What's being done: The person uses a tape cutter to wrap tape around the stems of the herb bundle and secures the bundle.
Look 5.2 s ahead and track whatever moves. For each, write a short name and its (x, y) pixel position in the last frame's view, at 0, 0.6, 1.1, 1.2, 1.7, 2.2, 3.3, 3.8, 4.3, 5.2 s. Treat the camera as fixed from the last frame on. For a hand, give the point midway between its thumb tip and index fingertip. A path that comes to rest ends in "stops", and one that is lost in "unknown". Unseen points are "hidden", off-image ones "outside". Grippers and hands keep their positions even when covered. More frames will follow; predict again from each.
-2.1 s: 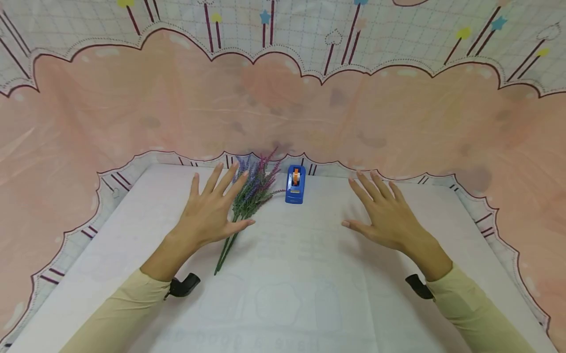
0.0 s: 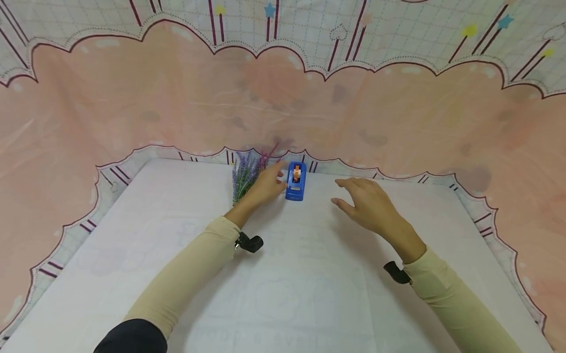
right hand: (329, 192) (326, 192) (322, 190) (322, 190) (311, 183) (293, 172) (294, 171) (294, 170) (291, 166) (294, 184)

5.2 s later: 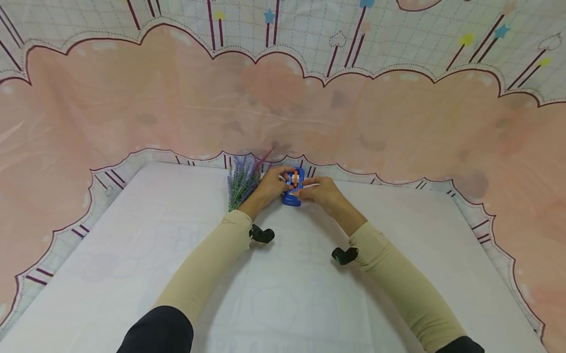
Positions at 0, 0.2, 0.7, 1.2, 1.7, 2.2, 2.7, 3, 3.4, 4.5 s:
right hand: (292, 189) (290, 192) (288, 198) (287, 205) (286, 209) (285, 215) (284, 221) (284, 228) (283, 231) (284, 234)

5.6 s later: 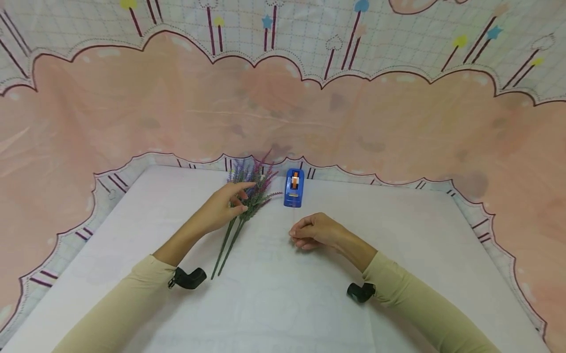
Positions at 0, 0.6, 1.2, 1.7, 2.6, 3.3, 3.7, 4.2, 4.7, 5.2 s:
purple lavender herb bundle: (249, 203) (249, 203) (245, 203) (244, 202) (257, 183) (310, 174) (340, 201) (347, 217) (353, 223) (355, 222)
left hand: (246, 195) (231, 227) (226, 230) (222, 243) (231, 242) (270, 225) (282, 219) (285, 226) stops

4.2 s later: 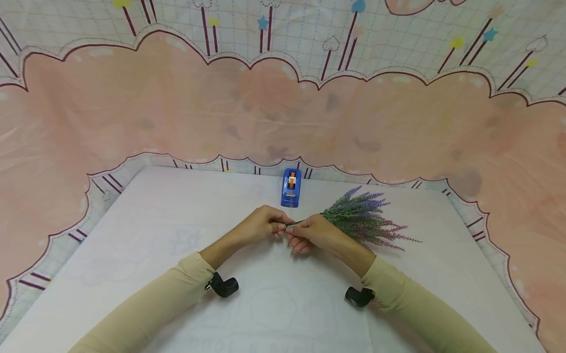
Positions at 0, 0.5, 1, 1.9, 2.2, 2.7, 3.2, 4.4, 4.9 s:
purple lavender herb bundle: (345, 219) (351, 223) (353, 222) (354, 223) (356, 224) (354, 221) (354, 219) (355, 220) (352, 216)
right hand: (283, 237) (285, 226) (287, 227) (289, 226) (294, 227) (293, 228) (292, 225) (292, 221) (290, 221)

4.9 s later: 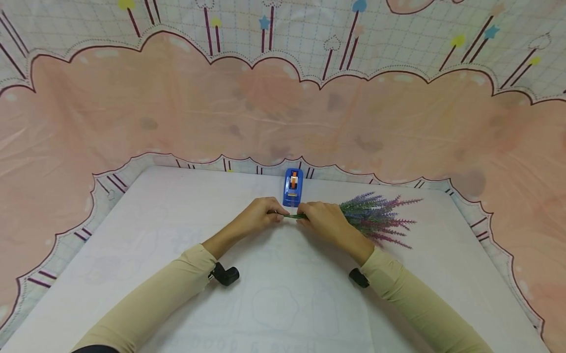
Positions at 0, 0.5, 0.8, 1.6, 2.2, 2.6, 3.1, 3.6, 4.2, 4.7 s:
purple lavender herb bundle: (354, 215) (353, 211) (353, 210) (353, 212) (353, 209) (349, 206) stops
left hand: (280, 217) (279, 215) (278, 215) (277, 211) (277, 211) (276, 208) (276, 206) (276, 205) (278, 198) (280, 197)
right hand: (293, 220) (293, 217) (292, 215) (292, 213) (292, 211) (292, 211) (291, 208) (292, 205) (292, 203) (290, 199)

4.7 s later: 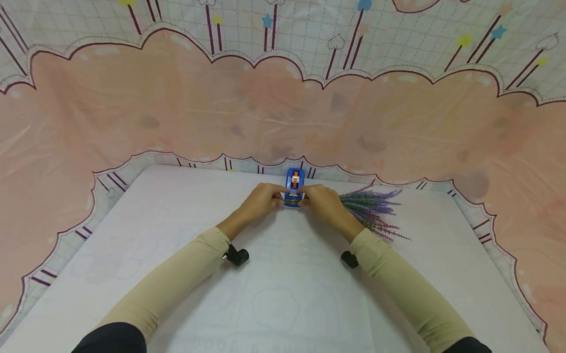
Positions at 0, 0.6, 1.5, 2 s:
right hand: (291, 199) (291, 200) (293, 210) (295, 212)

